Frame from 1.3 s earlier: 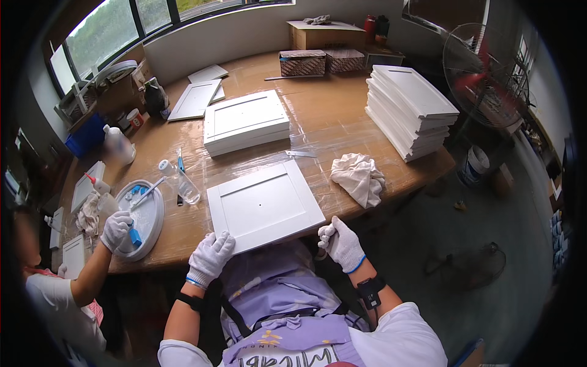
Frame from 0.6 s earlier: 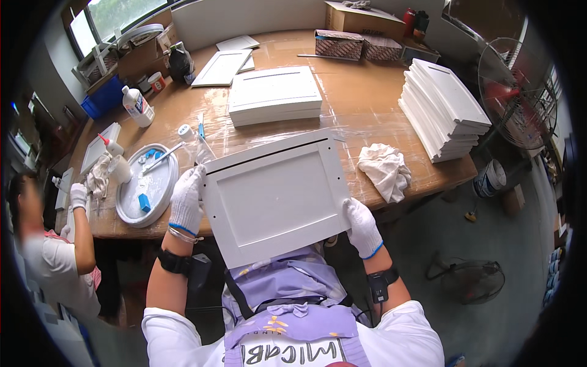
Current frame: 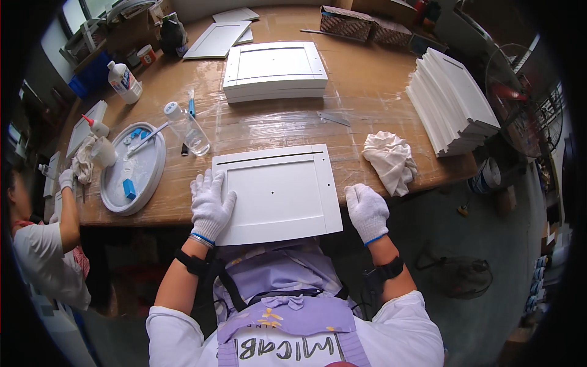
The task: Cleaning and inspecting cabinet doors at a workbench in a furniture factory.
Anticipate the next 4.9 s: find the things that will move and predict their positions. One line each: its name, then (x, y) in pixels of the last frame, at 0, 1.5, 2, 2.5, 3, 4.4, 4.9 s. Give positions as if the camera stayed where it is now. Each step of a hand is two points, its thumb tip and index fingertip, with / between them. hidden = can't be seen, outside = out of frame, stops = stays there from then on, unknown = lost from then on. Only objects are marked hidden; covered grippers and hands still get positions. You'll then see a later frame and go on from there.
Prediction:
thin metal scraper blade: (334, 118) (331, 118) (342, 136) (339, 144) (318, 150) (318, 155) (318, 144)
left hand: (231, 195)/(219, 174) (218, 192)/(214, 176) (217, 191)/(213, 175) (233, 185)/(225, 162) (287, 171)/(276, 145) stops
right hand: (344, 192)/(351, 191) (347, 120)/(346, 118) (347, 135)/(338, 129) (339, 149)/(336, 142) (332, 160)/(323, 151) (330, 164)/(323, 159) (331, 152)/(320, 142)

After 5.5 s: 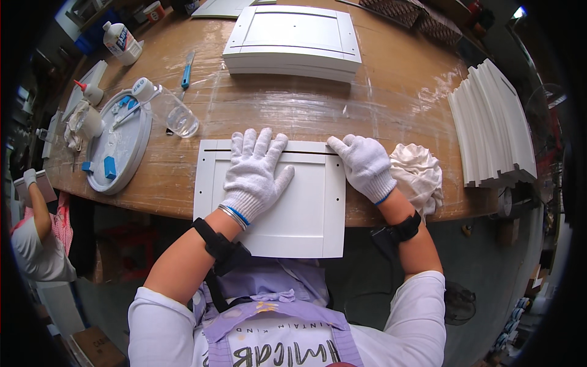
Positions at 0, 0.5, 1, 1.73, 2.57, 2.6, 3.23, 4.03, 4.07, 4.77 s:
thin metal scraper blade: (328, 146) (327, 150) (327, 188) (323, 196) (324, 249) (324, 248) (325, 245) (332, 239) (332, 239) (338, 233)
right hand: (343, 155)/(334, 142) (344, 158)/(332, 146) (348, 190)/(329, 177) (341, 201)/(327, 191) (343, 248)/(327, 237) (345, 246)/(328, 233) (345, 251)/(329, 236) (356, 258)/(340, 243) (355, 260)/(338, 246) (357, 240)/(340, 227)

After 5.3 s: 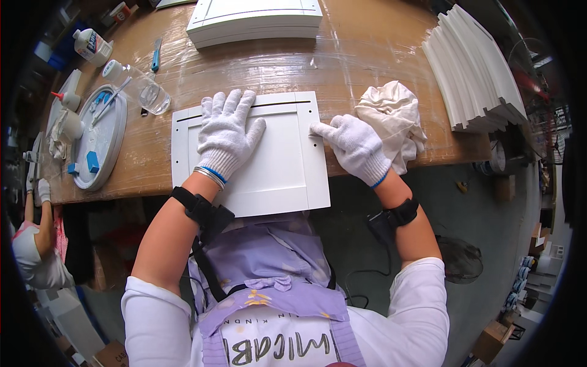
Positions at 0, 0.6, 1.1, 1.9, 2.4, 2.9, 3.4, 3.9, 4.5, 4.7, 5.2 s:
white cabinet door: (249, 150) (250, 150) (251, 151) (250, 152) (249, 152) (252, 151) (258, 145) (244, 151) (245, 163) (248, 159) (247, 156)
thin metal scraper blade: (314, 136) hidden hidden hidden hidden (313, 152) (287, 142) (188, 129) (179, 139) (188, 102) (196, 120)
right hand: (331, 137)/(316, 127) (336, 215)/(316, 207) (334, 204)/(317, 188) (336, 213)/(320, 201) (337, 209)/(320, 197) (316, 159)/(313, 151) (289, 148)/(290, 140) (199, 131)/(189, 125) (191, 137)/(180, 136) (197, 103)/(188, 99) (206, 128)/(197, 117)

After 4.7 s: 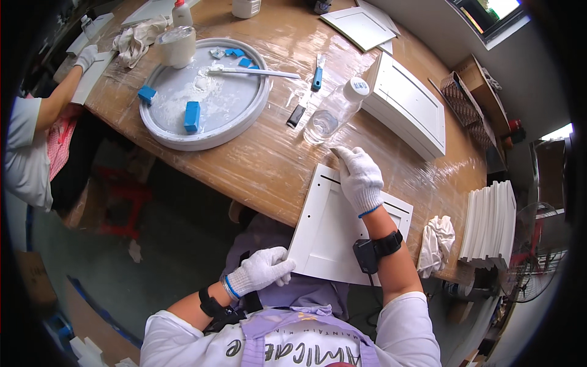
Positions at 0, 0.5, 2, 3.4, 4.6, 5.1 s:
thin metal scraper blade: (334, 150) (332, 171) (325, 193) hidden (385, 154) (385, 154)
crumpled white cloth: (436, 244) (436, 244) (436, 244) hidden (351, 216) (393, 226)
left hand: (293, 263)/(289, 269) (301, 256)/(299, 258) (293, 259)/(294, 261) (300, 243)/(299, 244) (304, 250)/(310, 237) (302, 249)/(307, 240)
right hand: (342, 158)/(337, 148) (337, 184)/(335, 169) (332, 206)/(328, 197) (403, 140)/(402, 135) (350, 197)/(361, 174) (385, 209)/(390, 197)

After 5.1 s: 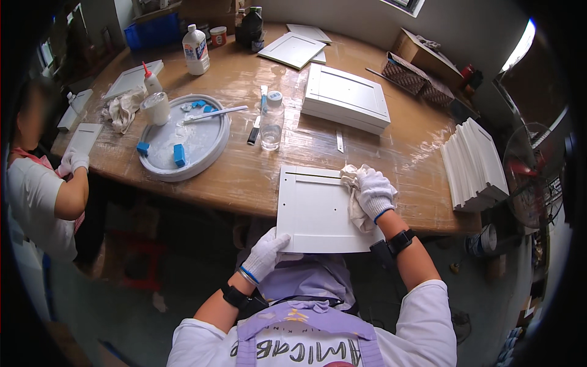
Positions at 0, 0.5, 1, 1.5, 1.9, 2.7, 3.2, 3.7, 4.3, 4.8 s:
white cabinet door: (334, 209) (320, 201) (316, 195) (310, 182) (313, 189) (326, 210) (329, 212) (329, 213) (335, 205) (335, 207)
crumpled white cloth: (362, 195) (325, 187) (319, 181) (310, 173) (320, 175) (337, 191) (358, 203) (343, 266) (403, 249) (394, 256)
left hand: (286, 234)/(292, 229) (287, 229)/(291, 225) (290, 222)/(295, 218) (292, 210)/(293, 204) (286, 212)/(291, 211) (283, 226)/(287, 229) (276, 230)/(284, 232) (269, 227)/(281, 227) (265, 211)/(282, 212) (263, 216)/(280, 217)
right hand: (354, 186)/(356, 174) (321, 178)/(327, 167) (308, 171)/(315, 157) (303, 164)/(309, 149) (305, 163)/(311, 149) (325, 183)/(325, 167) (347, 189)/(362, 171) (341, 248)/(328, 240) (420, 230)/(411, 223) (408, 233)/(399, 223)

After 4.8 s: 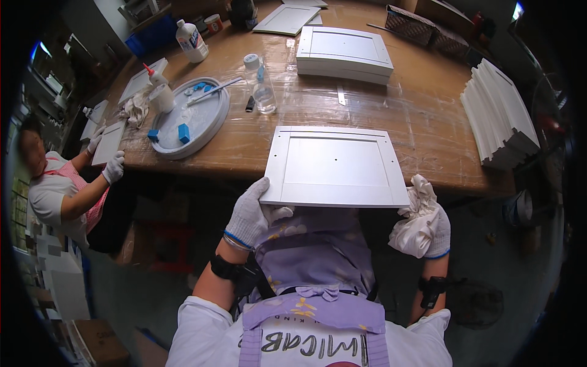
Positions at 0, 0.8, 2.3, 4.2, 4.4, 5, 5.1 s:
crumpled white cloth: (415, 218) (420, 198) (428, 167) stops
clear plastic bottle with white cap: (260, 85) (260, 85) (230, 189) (324, 105) (332, 112) stops
left hand: (262, 177)/(281, 178) (272, 183)/(288, 184) (242, 193)/(257, 174) (338, 107)/(355, 96) (339, 117)/(357, 106) (347, 118)/(366, 109) (340, 121)/(359, 111)
right hand: (427, 190)/(416, 179) (432, 180)/(423, 167) (428, 153)/(432, 139) (421, 155)/(425, 140) stops

